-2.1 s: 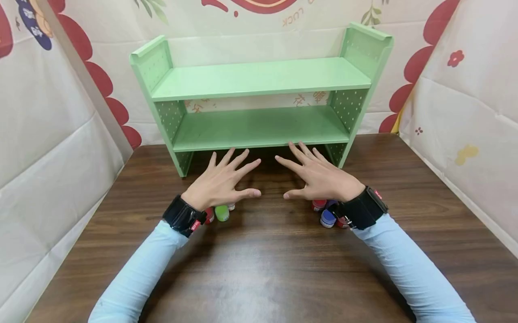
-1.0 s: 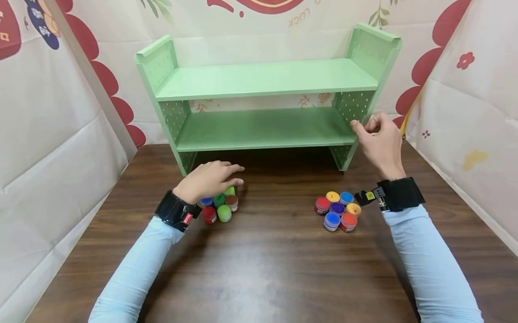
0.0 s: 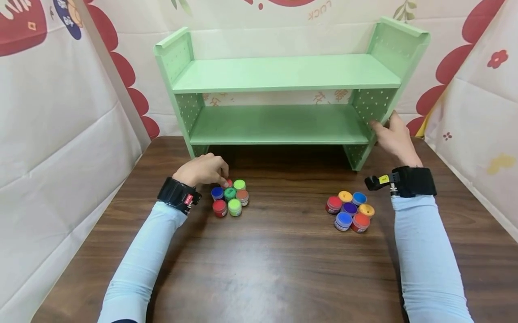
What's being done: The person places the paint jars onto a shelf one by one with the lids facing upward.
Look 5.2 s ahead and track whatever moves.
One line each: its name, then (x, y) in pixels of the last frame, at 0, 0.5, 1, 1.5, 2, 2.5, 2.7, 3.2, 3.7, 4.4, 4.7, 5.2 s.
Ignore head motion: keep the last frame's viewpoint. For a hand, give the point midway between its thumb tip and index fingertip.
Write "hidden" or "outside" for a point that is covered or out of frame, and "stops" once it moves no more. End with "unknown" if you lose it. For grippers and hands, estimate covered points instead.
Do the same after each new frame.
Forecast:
coral red paint jar: (227, 184) (228, 178) (226, 175) (226, 175) (225, 174) (226, 171) (227, 167) (232, 155) (232, 145) (199, 84) (193, 78) (195, 76)
left hand: (237, 183) (234, 173) (237, 173) (236, 171) (236, 175) (236, 169) (239, 166) (242, 154) (241, 143) (206, 81) (202, 76) (204, 71)
right hand: (384, 113) (383, 115) (384, 115) (384, 115) (383, 115) (384, 116) (385, 115) (380, 120) (377, 126) stops

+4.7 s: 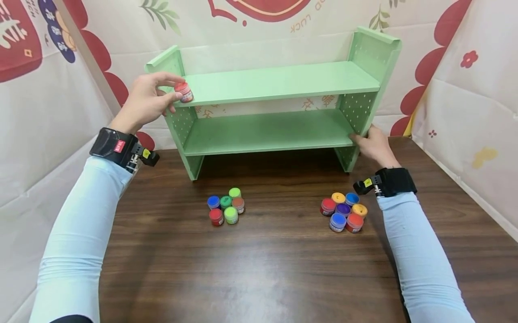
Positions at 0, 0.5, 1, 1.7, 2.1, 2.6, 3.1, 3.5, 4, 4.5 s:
left hand: (192, 89) (194, 85) (189, 82) (246, 168) (251, 187) (249, 191) (246, 182) stops

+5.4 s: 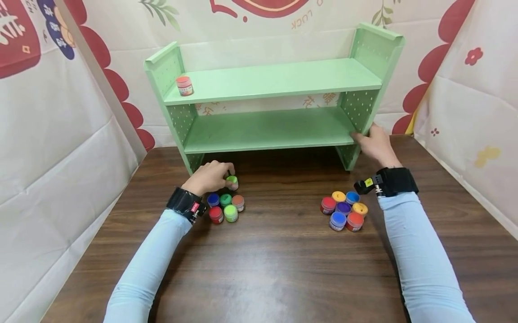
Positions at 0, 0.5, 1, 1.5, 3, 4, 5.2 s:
lime green paint jar: (232, 183) (231, 181) (233, 178) (234, 167) (210, 83) stops
left hand: (243, 181) (241, 177) (243, 175) (246, 164) (221, 77) (218, 79) (246, 142)

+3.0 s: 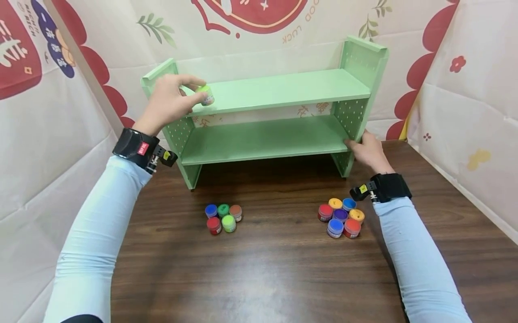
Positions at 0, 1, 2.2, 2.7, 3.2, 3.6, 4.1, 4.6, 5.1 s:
brown paint jar: (236, 213) (236, 213) (236, 213) (236, 213) (236, 213) (236, 213) (236, 213) (235, 207) (232, 199)
left hand: (215, 90) (213, 92) (241, 151) (248, 177) (243, 194) (243, 201) (246, 206) (245, 201) (242, 193)

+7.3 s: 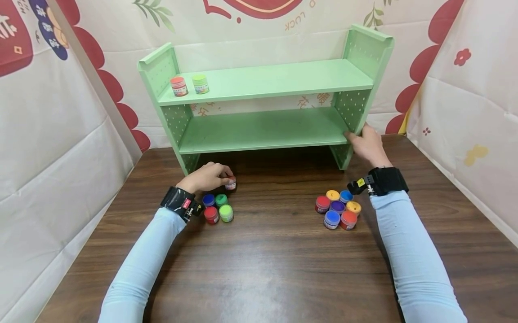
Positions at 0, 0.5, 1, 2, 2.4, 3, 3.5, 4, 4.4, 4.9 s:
brown paint jar: (230, 183) (234, 171) (235, 148) (217, 85) (220, 87) (223, 83) stops
left hand: (240, 179) (246, 168) (244, 145) (229, 79) (233, 82) (236, 80) (237, 77) (230, 100) (244, 148) (243, 174)

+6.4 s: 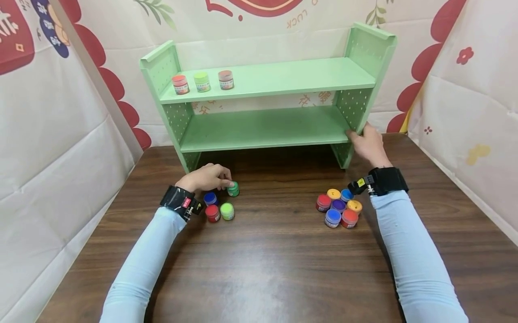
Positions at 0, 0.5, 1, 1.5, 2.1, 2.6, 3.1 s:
dark green paint jar: (233, 189) (234, 188) (234, 188) (235, 187) (236, 186) (236, 184) (240, 174)
left hand: (241, 185) (243, 184) (246, 186) (246, 186) (247, 185) (247, 181) (250, 170)

